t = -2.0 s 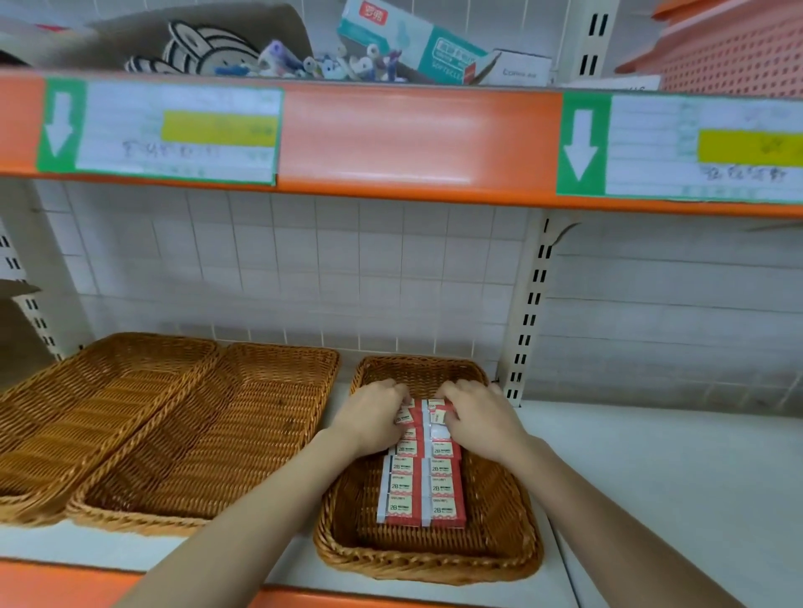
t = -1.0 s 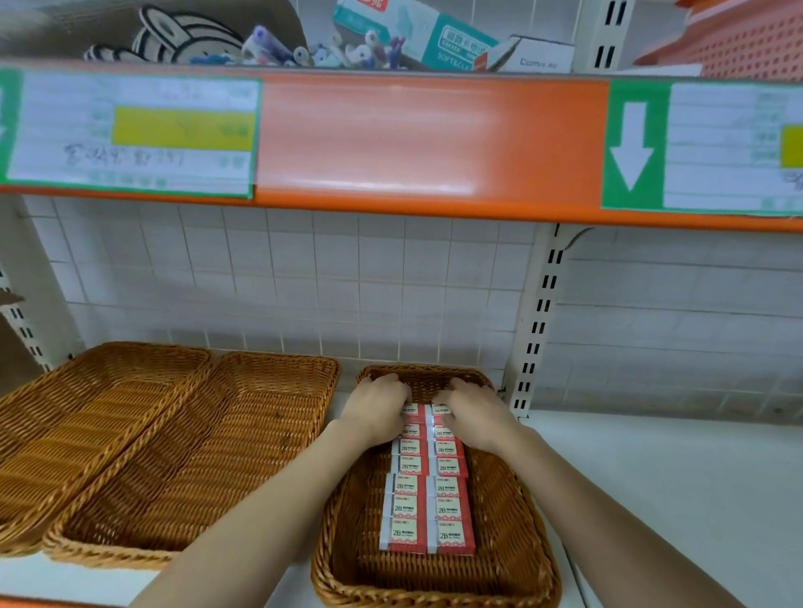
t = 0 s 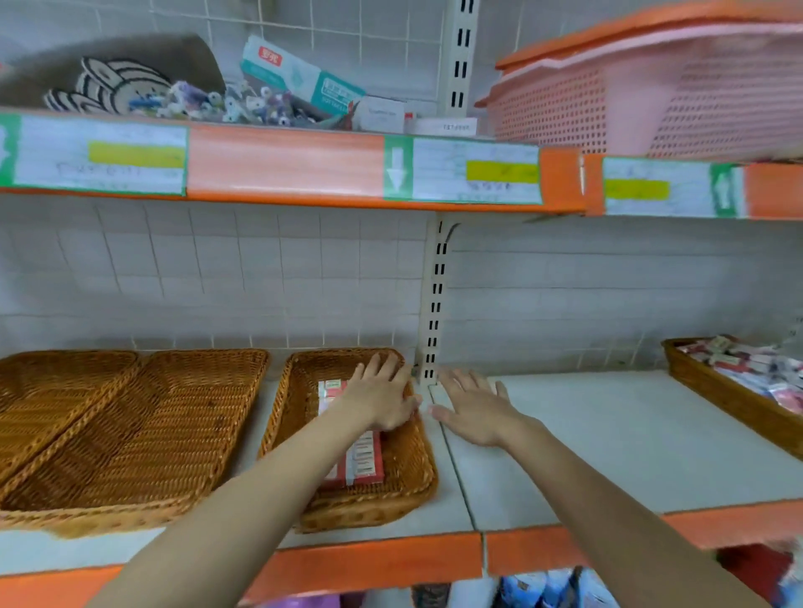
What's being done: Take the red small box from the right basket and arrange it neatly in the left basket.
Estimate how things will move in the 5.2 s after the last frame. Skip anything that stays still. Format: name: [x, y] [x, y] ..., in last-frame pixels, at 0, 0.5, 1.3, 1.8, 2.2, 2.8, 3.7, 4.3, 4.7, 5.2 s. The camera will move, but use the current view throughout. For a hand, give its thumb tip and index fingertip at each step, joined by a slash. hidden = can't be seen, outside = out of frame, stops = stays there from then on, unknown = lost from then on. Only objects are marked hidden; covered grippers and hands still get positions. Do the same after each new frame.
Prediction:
small red and white box: hidden hidden hidden hidden hidden [741, 363] [556, 397] [404, 392] [345, 398] [338, 404]
small red and white box: hidden hidden hidden hidden hidden [788, 369] [594, 403] [448, 384] [393, 384] [367, 401]
left hand: [420, 392]/[411, 353] [591, 434]/[562, 387] [761, 424]/[734, 387] [791, 388]/[754, 358] [755, 367]/[734, 339] [757, 366]/[743, 349] [574, 400]/[554, 388] [421, 396]/[404, 388] [363, 402]/[343, 392] [356, 401]/[332, 383]
right hand: [430, 403]/[440, 364] [599, 451]/[594, 401] [764, 436]/[764, 398] outside [792, 367]/[790, 350] outside/[783, 357] [607, 402]/[584, 391] [463, 380]/[442, 374] [400, 373]/[383, 370] [368, 398]/[361, 388]

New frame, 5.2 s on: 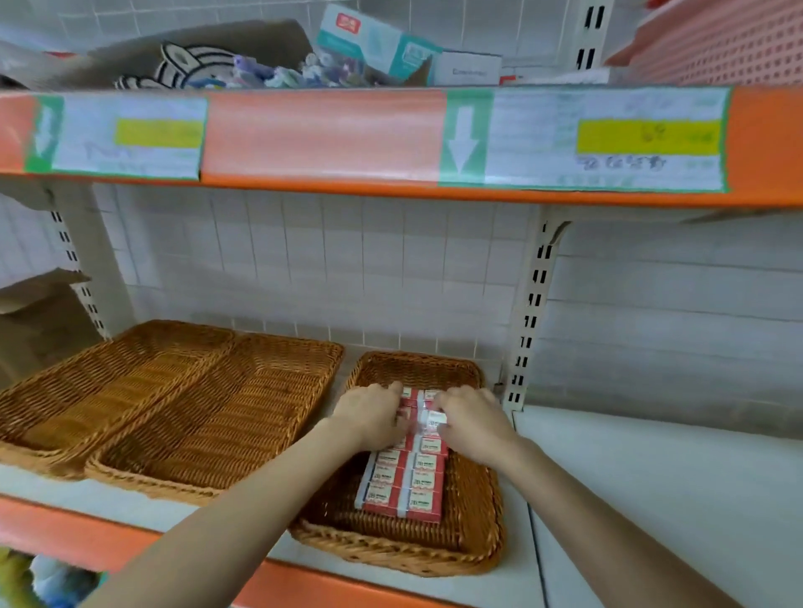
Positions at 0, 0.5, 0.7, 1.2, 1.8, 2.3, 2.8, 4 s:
small red and white box: [404, 415] [403, 416] [401, 405] [404, 403] [402, 398] stops
small red and white box: [435, 419] [438, 418] [440, 411] [433, 406] [432, 401] stops
left hand: [422, 416]/[401, 391] [407, 424]/[405, 393] [402, 407]/[404, 382] [402, 405]/[407, 386] [451, 414]/[446, 376] [647, 503]/[609, 437] outside outside
right hand: [436, 416]/[430, 402] [430, 418]/[431, 399] [434, 408]/[436, 392] [431, 404]/[429, 394] [458, 422]/[473, 380] [682, 541]/[674, 469] outside outside

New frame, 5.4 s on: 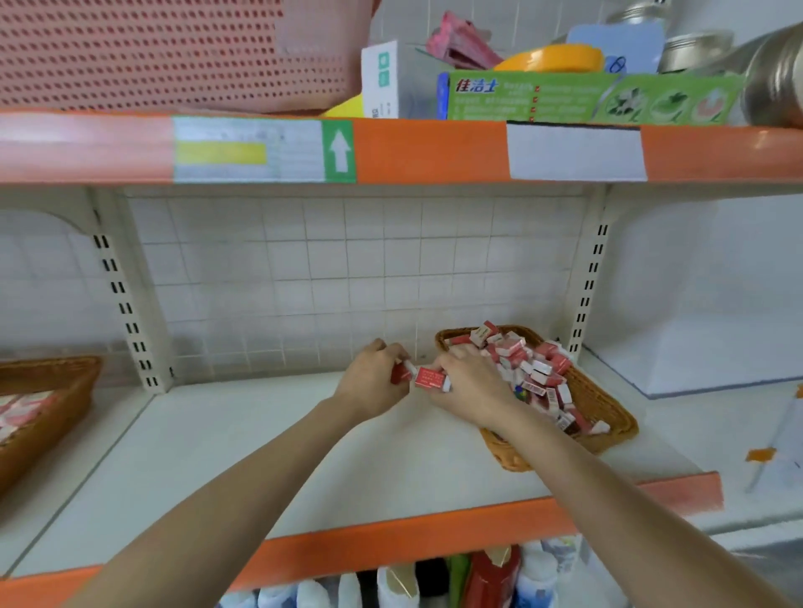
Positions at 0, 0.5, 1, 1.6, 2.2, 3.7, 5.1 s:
small red and white box: [401, 371] [220, 405] [31, 410] outside [1, 432] outside outside
small red and white box: [432, 379] [247, 415] [65, 414] outside [11, 431] [15, 421] hidden
left hand: [406, 375]/[407, 354] [208, 412]/[216, 386] [9, 417]/[19, 392] outside outside outside outside/[11, 397]
right hand: [422, 383]/[427, 364] [220, 423]/[244, 410] [35, 424]/[54, 406] outside outside outside/[6, 396] outside/[19, 396]

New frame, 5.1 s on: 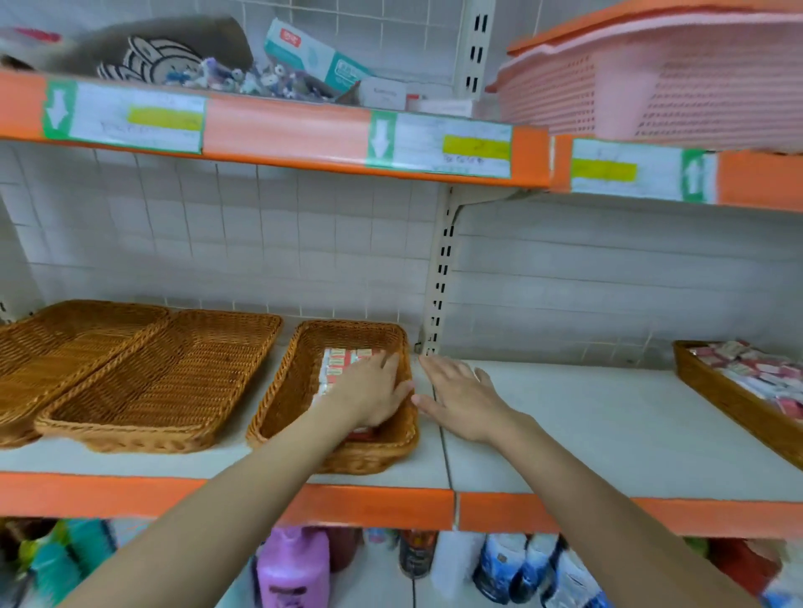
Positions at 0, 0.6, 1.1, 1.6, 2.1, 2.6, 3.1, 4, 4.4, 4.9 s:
small red and white box: hidden hidden hidden hidden hidden hidden [784, 370] [528, 368] [416, 348] [340, 382]
small red and white box: hidden hidden hidden hidden hidden outside [799, 377] [548, 366] [447, 356] [359, 390]
left hand: [410, 378]/[395, 350] [577, 444]/[548, 389] [673, 394]/[648, 359] [785, 406]/[762, 372] outside/[787, 370] [794, 399]/[785, 393] [745, 373]/[735, 369] [512, 370]/[500, 357] [402, 352]/[395, 342] [338, 391]/[336, 377]
right hand: [414, 393]/[420, 351] [586, 457]/[583, 399] [678, 413]/[681, 374] [790, 409]/[799, 382] outside outside [760, 381]/[757, 365] [523, 377]/[520, 363] [426, 370]/[427, 352] [348, 402]/[356, 396]

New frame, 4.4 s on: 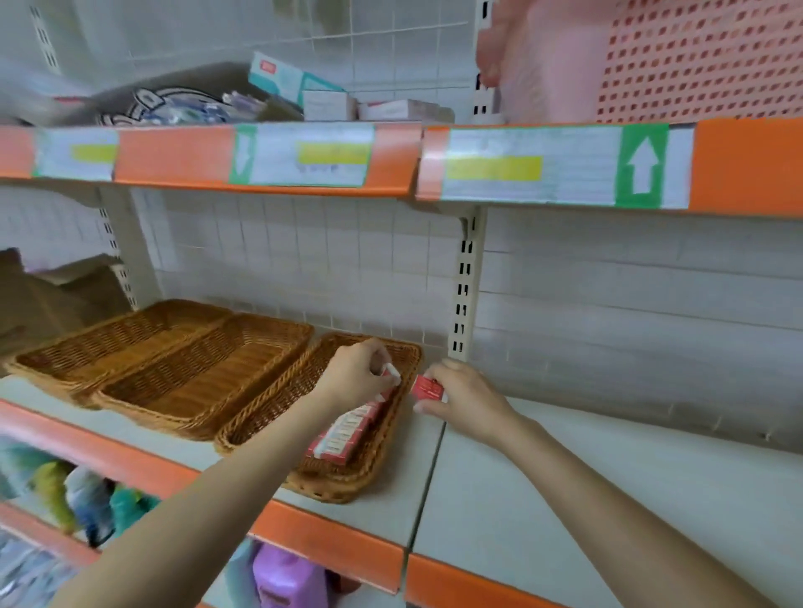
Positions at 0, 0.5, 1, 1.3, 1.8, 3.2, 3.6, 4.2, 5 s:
small red and white box: [390, 375] [343, 407] [342, 409] [336, 400] [332, 411] [345, 390] [341, 389] stops
small red and white box: [428, 389] [357, 416] [356, 414] [360, 406] [370, 422] [367, 394] stops
left hand: [393, 377]/[387, 365] [331, 407]/[333, 393] [332, 409]/[338, 397] [327, 397]/[338, 398] [327, 423]/[340, 393] [335, 392]/[336, 384] [374, 394]/[374, 357] [587, 521]/[567, 448] outside
right hand: [411, 401]/[422, 381] [335, 421]/[348, 416] [331, 415]/[340, 398] [333, 415]/[337, 398] [344, 423]/[355, 415] [351, 399]/[361, 386] [371, 400]/[402, 363] [606, 538]/[628, 480] outside

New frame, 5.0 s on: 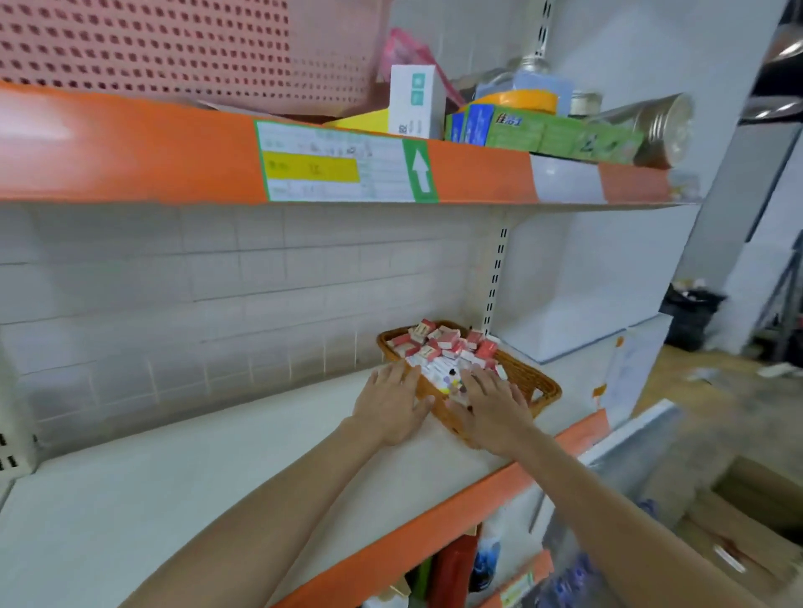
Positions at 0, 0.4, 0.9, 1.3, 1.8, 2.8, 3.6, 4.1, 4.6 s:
small red and white box: hidden hidden hidden [434, 362] [274, 428] outside outside outside outside
small red and white box: hidden hidden [485, 360] [456, 354] [303, 410] outside outside outside outside
left hand: [432, 393]/[416, 360] [470, 374]/[452, 344] [474, 367]/[461, 347] [443, 367]/[433, 353] [286, 435]/[267, 430] outside outside outside outside
right hand: [448, 396]/[461, 363] [479, 371]/[485, 345] [485, 364]/[472, 345] [452, 358]/[448, 337] [296, 419]/[295, 395] outside outside outside outside

